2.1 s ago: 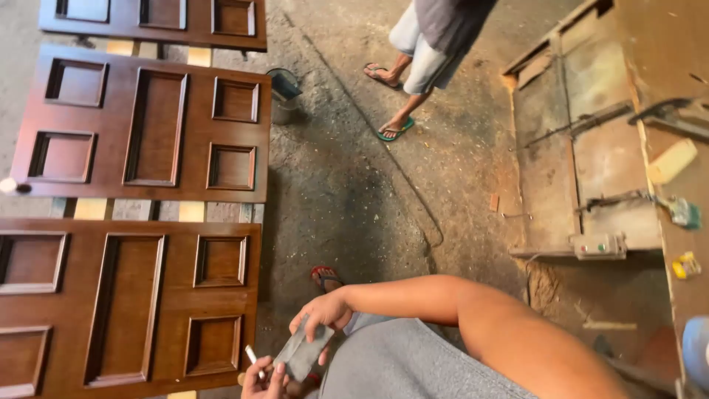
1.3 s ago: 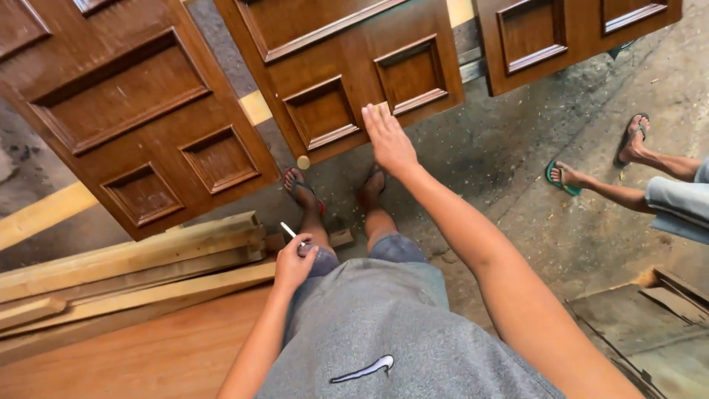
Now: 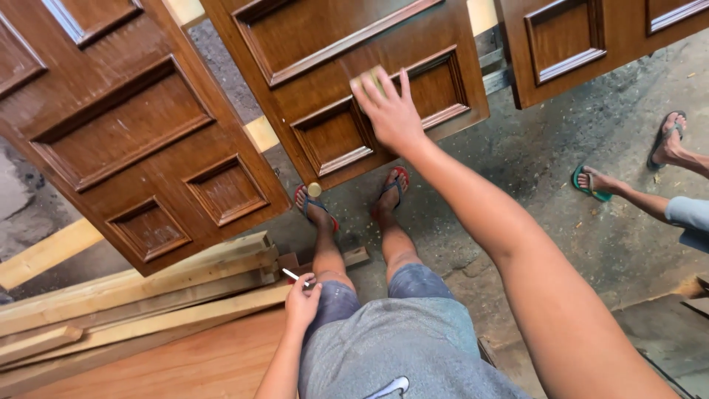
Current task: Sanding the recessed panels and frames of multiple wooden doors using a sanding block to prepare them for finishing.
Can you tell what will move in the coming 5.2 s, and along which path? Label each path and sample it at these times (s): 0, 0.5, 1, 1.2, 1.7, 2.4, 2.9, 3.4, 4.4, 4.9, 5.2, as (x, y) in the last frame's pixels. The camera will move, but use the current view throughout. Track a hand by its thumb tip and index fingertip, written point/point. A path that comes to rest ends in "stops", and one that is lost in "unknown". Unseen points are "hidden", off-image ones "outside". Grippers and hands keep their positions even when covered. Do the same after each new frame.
folded yellow and grey sandpaper: (370, 82) (387, 119) (397, 146) (372, 85) (387, 116) (385, 111) (423, 150) (423, 148) (464, 136) (456, 140) (357, 189)
white cigarette: (294, 276) (305, 267) (306, 266) (303, 263) (304, 263) (322, 268) (328, 258) (337, 257) (333, 257) (321, 252) (320, 249)
left hand: (319, 285)/(315, 277) (329, 279)/(326, 270) (330, 277)/(324, 268) (328, 276)/(322, 265) (329, 277)/(323, 266) (342, 284)/(337, 273) (349, 277)/(343, 265) (358, 276)/(353, 264) (352, 279)/(349, 262) (341, 275)/(336, 258) (339, 272)/(335, 255)
right hand: (381, 111)/(353, 82) (399, 142)/(375, 119) (404, 168)/(384, 147) (379, 114)/(358, 88) (393, 140)/(373, 119) (396, 137)/(370, 114) (427, 176)/(411, 151) (431, 171)/(414, 150) (471, 155)/(462, 121) (454, 158)/(451, 132) (358, 201)/(347, 182)

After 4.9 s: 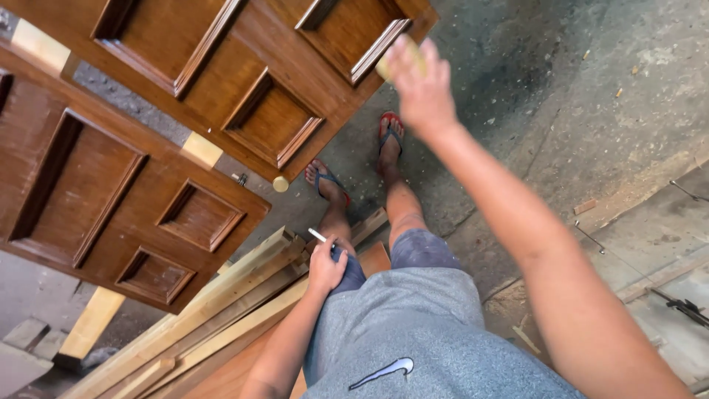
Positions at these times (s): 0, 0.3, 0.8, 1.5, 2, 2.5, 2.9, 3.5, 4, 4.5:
folded yellow and grey sandpaper: (400, 61) (314, 164) (308, 167) (482, 271) (529, 281) (570, 293) (516, 270) (584, 251) (704, 214) (565, 137)
white cigarette: (319, 236) (316, 234) (303, 236) (310, 217) (468, 177) (557, 82) (632, 1) (671, 14) (620, 140) (412, 237)
left hand: (346, 252)/(337, 236) (343, 250)/(334, 234) (329, 254)/(321, 238) (337, 254)/(336, 233) (463, 221)/(461, 199) (538, 132)/(536, 104) (585, 72)/(588, 47) (634, 83)/(629, 64) (633, 178)/(613, 163) (453, 252)/(431, 236)
right hand: (408, 84)/(389, 55) (321, 177)/(299, 161) (312, 176)/(294, 174) (483, 276)/(484, 262) (519, 285)/(513, 280) (565, 295)/(555, 289) (517, 272)/(509, 271) (591, 252)/(582, 247) outside/(703, 197) (580, 144)/(562, 135)

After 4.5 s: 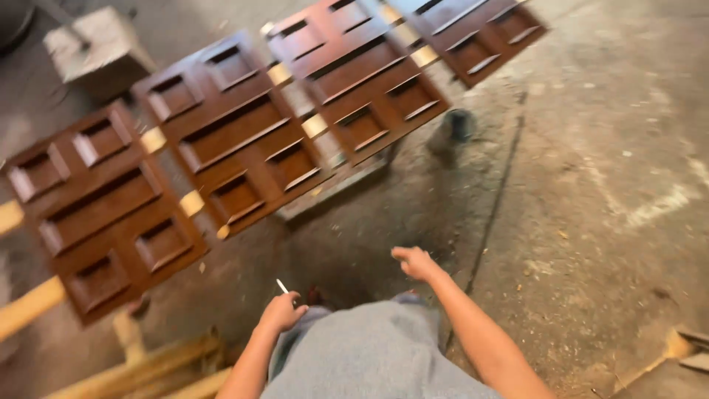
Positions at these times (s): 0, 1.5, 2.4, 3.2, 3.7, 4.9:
folded yellow and grey sandpaper: (397, 256) (232, 231) (294, 194) (325, 144) (328, 163) (302, 127)
white cigarette: (284, 288) (211, 335) (220, 326) (234, 301) (254, 311) (264, 294)
left hand: (307, 307)/(299, 297) (234, 335)/(227, 330) (243, 329)/(237, 324) (260, 304)/(252, 301) (279, 305)/(275, 309) (282, 287)/(284, 294)
right hand: (405, 262)/(396, 255) (247, 231)/(222, 231) (308, 197)/(286, 193) (338, 151)/(317, 144) (339, 162)/(320, 164) (315, 128)/(293, 124)

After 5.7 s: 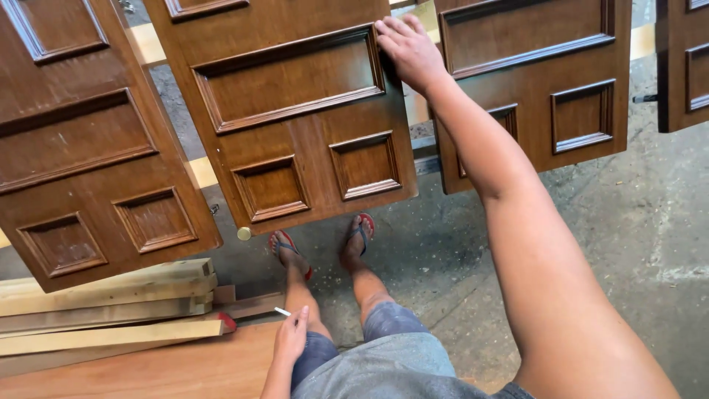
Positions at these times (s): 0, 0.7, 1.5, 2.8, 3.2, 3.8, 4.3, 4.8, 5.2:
folded yellow and grey sandpaper: (392, 31) (423, 129) (393, 241) (211, 148) (209, 153) (204, 128) (217, 159) (228, 183) (219, 175)
white cigarette: (285, 313) (287, 312) (278, 292) (171, 297) (155, 301) (145, 313) (139, 321) (134, 317) (143, 314)
left hand: (304, 306)/(308, 311) (308, 307)/(310, 313) (301, 297)/(299, 295) (190, 313)/(197, 299) (174, 318)/(181, 302) (167, 328)/(171, 315) (162, 334)/(165, 323) (157, 332)/(161, 319) (161, 339)/(162, 321)
right hand: (392, 49)/(379, 40) (411, 144)/(395, 132) (398, 228)/(397, 225) (214, 173)/(209, 144) (215, 178)/(202, 146) (205, 143)/(198, 117) (211, 176)/(210, 150) (223, 195)/(217, 168) (214, 193)/(214, 166)

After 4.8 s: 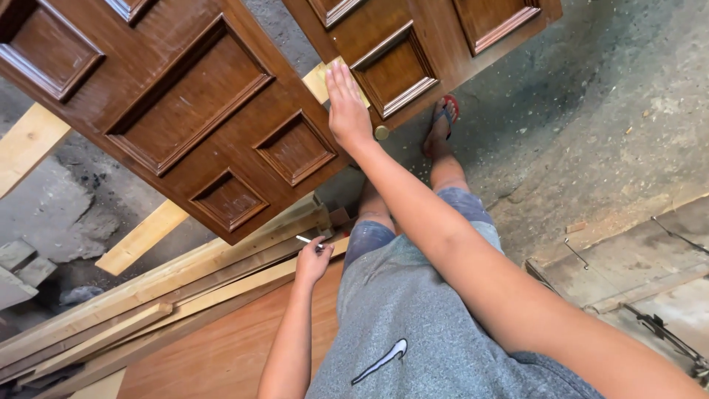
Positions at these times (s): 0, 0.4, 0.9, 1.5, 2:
folded yellow and grey sandpaper: (342, 84) (332, 79) (309, 51) (491, 201) (572, 179)
white cigarette: (307, 241) (310, 237) (319, 226) (434, 171) (572, 145)
left hand: (332, 245)/(325, 237) (336, 250)/(326, 239) (346, 239)/(337, 226) (477, 197)/(449, 154) (581, 206)/(604, 145)
right hand: (341, 101)/(328, 71) (332, 102)/(323, 70) (329, 72)/(312, 55) (487, 192)/(482, 188) (565, 161)/(576, 155)

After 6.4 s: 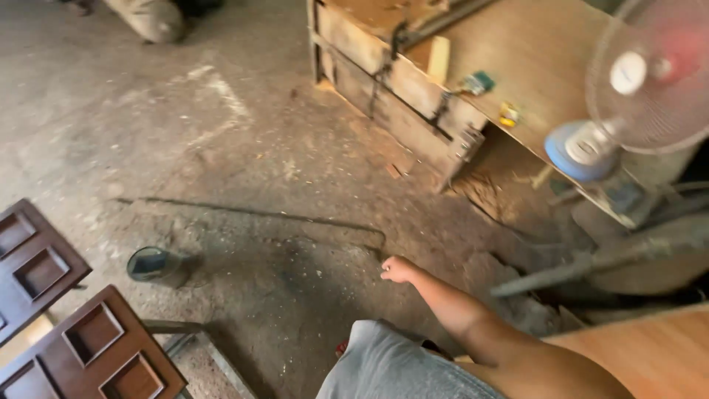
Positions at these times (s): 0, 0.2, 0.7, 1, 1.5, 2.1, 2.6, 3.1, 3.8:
white cigarette: (384, 268) (381, 292) (373, 358) outside outside (369, 373) (409, 380) (381, 394) (412, 398)
right hand: (382, 276)/(392, 275) (398, 304)/(403, 302) (371, 391)/(367, 373) outside outside outside/(359, 386) (405, 391)/(402, 370) outside outside

